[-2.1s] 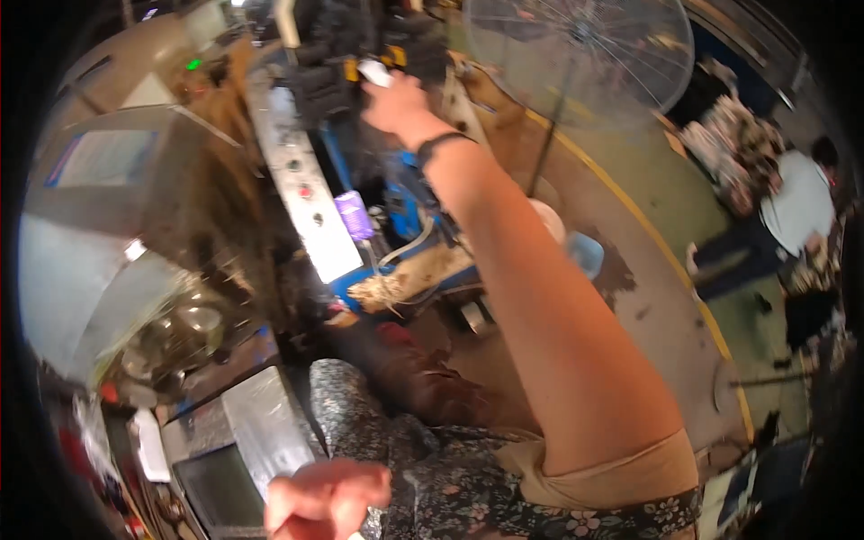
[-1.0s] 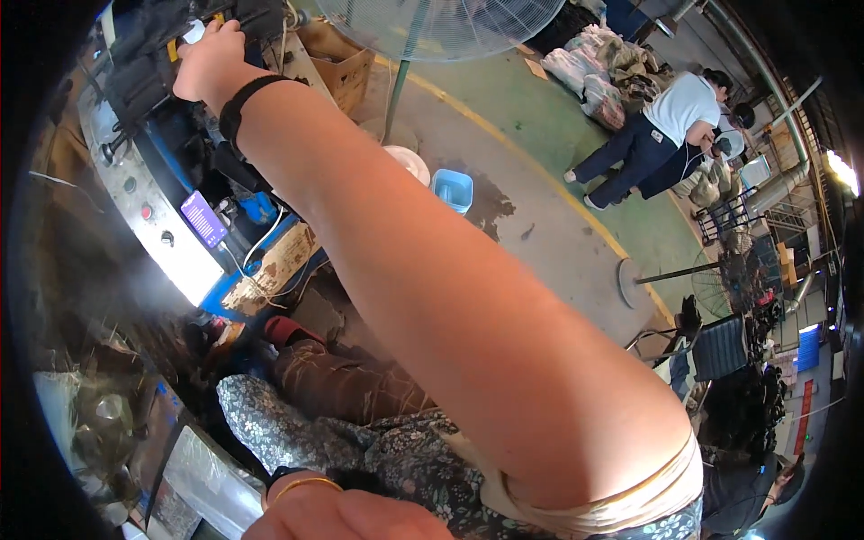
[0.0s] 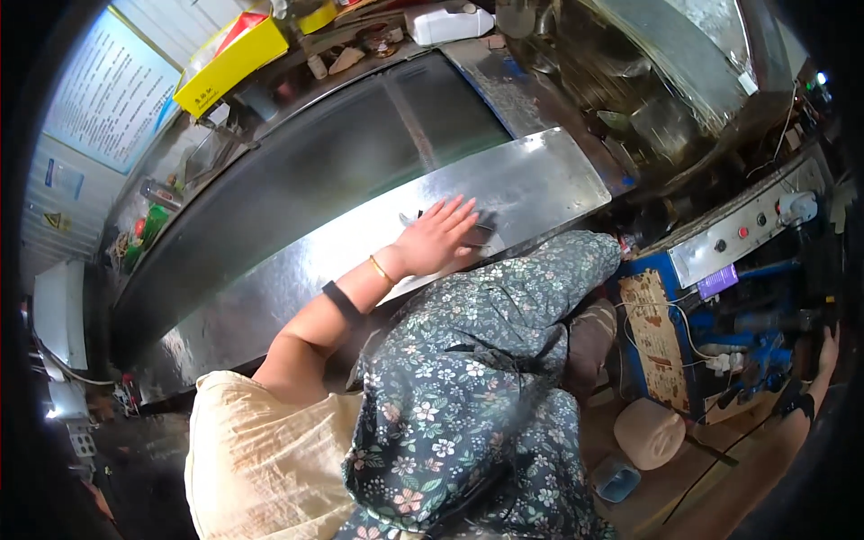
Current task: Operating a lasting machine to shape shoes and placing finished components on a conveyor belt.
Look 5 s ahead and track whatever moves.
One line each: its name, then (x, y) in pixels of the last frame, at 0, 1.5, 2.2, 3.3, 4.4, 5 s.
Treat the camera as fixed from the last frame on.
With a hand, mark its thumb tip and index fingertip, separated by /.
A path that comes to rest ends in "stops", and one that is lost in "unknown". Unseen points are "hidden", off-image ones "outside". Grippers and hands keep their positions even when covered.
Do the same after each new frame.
dark brown shoe with white insole: hidden (543, 302) (571, 325) (578, 77) (578, 77) hidden
left hand: (466, 253)/(477, 213) (594, 291)/(609, 249) (578, 341)/(606, 278) (473, 250)/(474, 224) (468, 278)/(484, 255) (316, 221)/(308, 195)
right hand: (830, 326)/(836, 319) (585, 341)/(617, 294) (632, 308)/(609, 282) (558, 276)/(556, 280) unknown

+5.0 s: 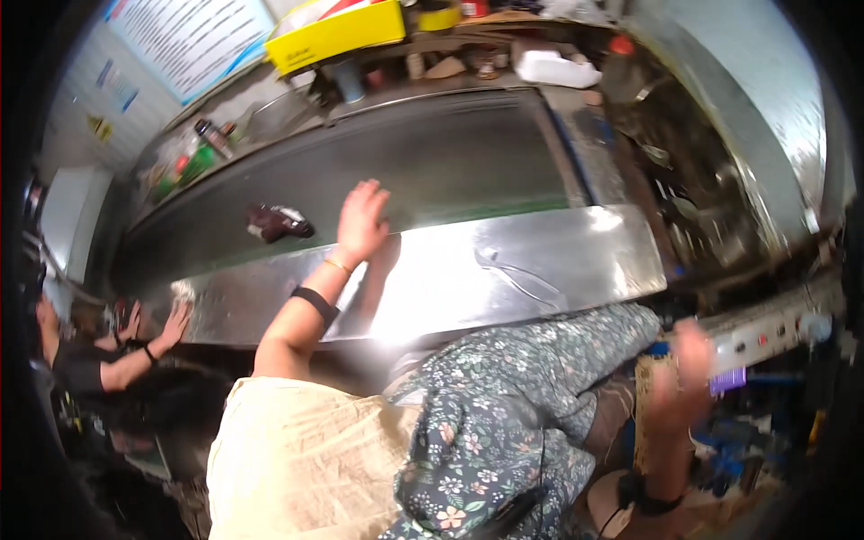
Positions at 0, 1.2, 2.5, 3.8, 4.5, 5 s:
dark brown shoe with white insole: (278, 223) (634, 433) (597, 371) (661, 391) hidden hidden
left hand: (381, 222)/(382, 194) (609, 452)/(643, 420) (606, 339)/(616, 332) (612, 342)/(616, 318) (555, 363)/(562, 363) (558, 363)/(564, 362)
right hand: (664, 380)/(686, 353) (583, 470)/(614, 456) (592, 361)/(596, 356) (634, 407)/(654, 376) (763, 475)/(786, 467) (758, 455)/(779, 450)

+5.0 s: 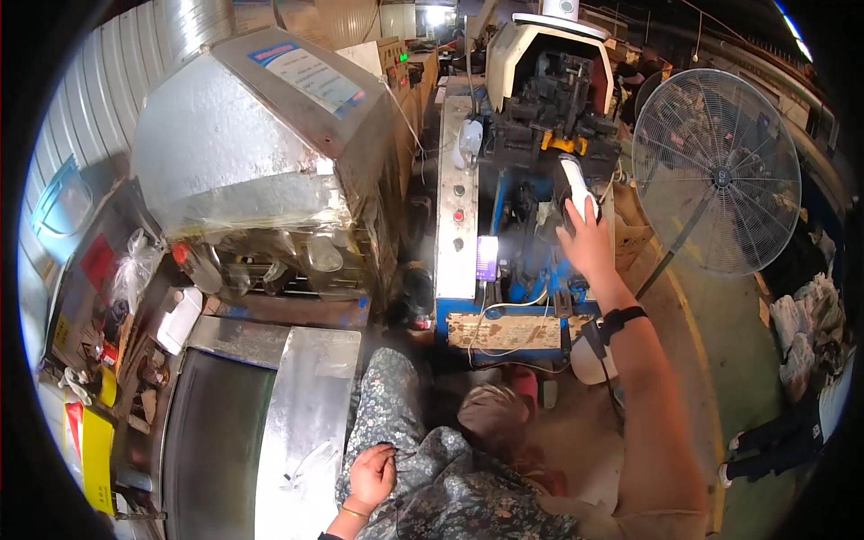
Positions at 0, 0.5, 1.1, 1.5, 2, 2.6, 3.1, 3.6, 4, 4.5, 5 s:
dark brown shoe with white insole: (574, 189) (566, 169) (568, 155) (569, 155) (568, 153) (564, 147) (569, 148) (579, 172) (565, 190) (366, 411) (394, 444)
left hand: (391, 461)/(393, 455) (395, 460)/(396, 451) (385, 460)/(384, 452) (390, 459)/(390, 452) (390, 456)/(389, 448) (396, 458)/(397, 450) (386, 459)/(386, 449) (390, 458)/(392, 452) (393, 453)/(395, 447) (339, 397)/(325, 370) (388, 463)/(360, 392)
right hand: (564, 233)/(568, 202) (558, 203)/(560, 176) (560, 184)/(561, 157) (560, 185)/(562, 158) (555, 175)/(563, 149) (559, 163)/(560, 145) (558, 166)/(562, 143) (569, 205)/(582, 173) (556, 235)/(575, 201) (393, 423)/(382, 376) (386, 429)/(361, 388)

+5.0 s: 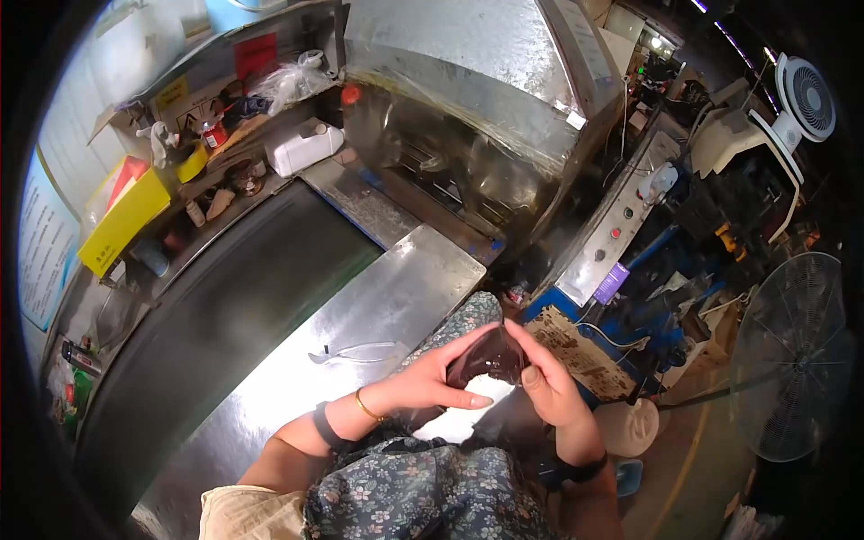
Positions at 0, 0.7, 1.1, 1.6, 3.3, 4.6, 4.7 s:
dark brown shoe with white insole: (479, 387) (502, 396) (441, 387) (430, 180) stops
left hand: (484, 404)/(497, 325) (483, 418)/(489, 348) (386, 345)/(377, 322) unknown
right hand: (521, 375)/(511, 324) (503, 380)/(493, 352) (498, 384)/(486, 362) (384, 313)/(381, 289) (613, 356)/(615, 351) (450, 361)/(453, 359) (452, 360)/(454, 358)

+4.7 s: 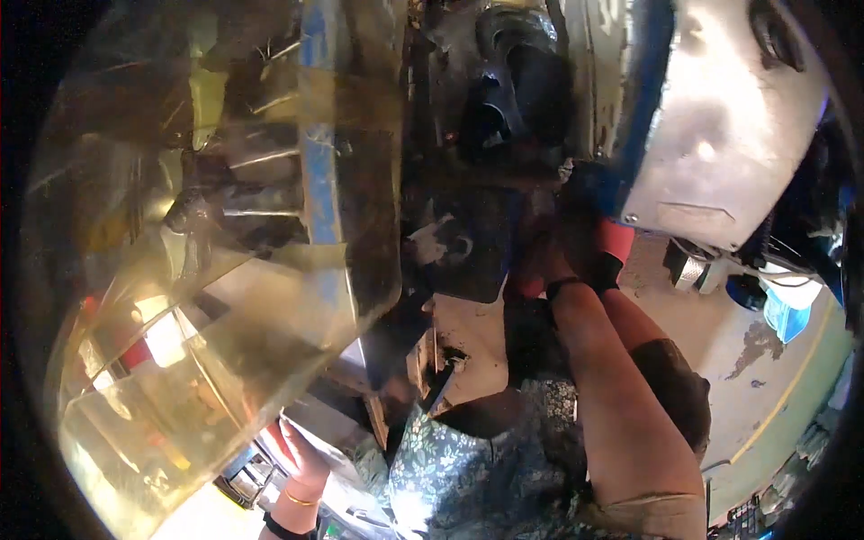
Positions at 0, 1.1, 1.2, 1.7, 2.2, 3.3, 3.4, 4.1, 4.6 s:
left hand: (280, 427)/(259, 389) (309, 372)/(276, 346) (308, 374)/(277, 351) (313, 379)/(278, 350) (314, 376)/(280, 346) (315, 372)/(283, 340) (313, 376)/(278, 343) (247, 485)/(235, 481) (187, 462)/(186, 456)
right hand: (521, 269)/(525, 258) (497, 262)/(490, 256) (496, 262)/(489, 257) (514, 256)/(504, 255) (539, 246)/(528, 248) (451, 267)/(448, 238) (393, 325)/(391, 296) (359, 447)/(349, 433) (336, 457)/(319, 444)

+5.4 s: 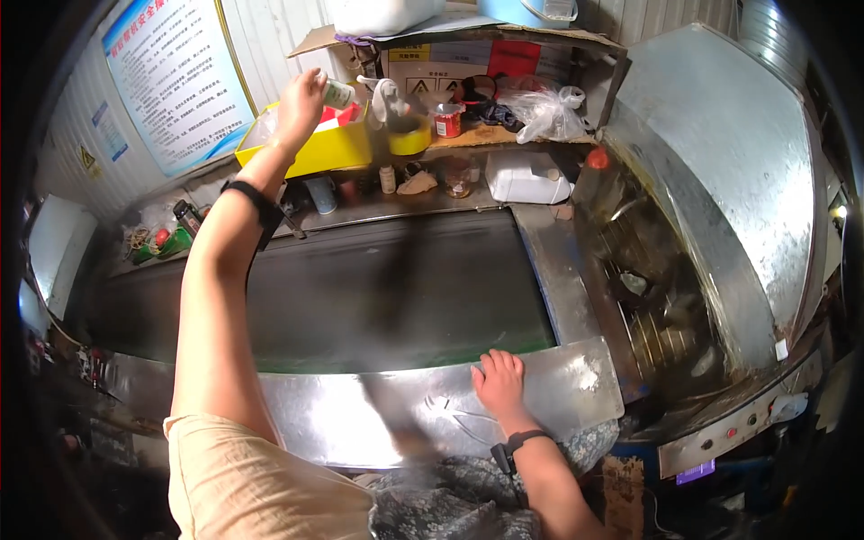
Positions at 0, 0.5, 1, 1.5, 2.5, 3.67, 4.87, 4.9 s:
small green-labelled bottle with white cap: (336, 94) (438, 264) (528, 413) (523, 414) (566, 455) (553, 427) (579, 430) (577, 431)
left hand: (327, 81)/(323, 73) (520, 413)/(552, 395) (527, 428)/(528, 386) (526, 427)/(523, 414) (558, 466)/(577, 441) (550, 443)/(562, 415) (561, 443)/(576, 421) (562, 443)/(579, 421)
right hand: (477, 372)/(486, 358) (536, 426)/(545, 410) (521, 424)/(542, 412) (522, 425)/(534, 417) (566, 454)/(584, 445) (542, 443)/(570, 431) (572, 446)/(581, 427) (574, 445)/(584, 425)

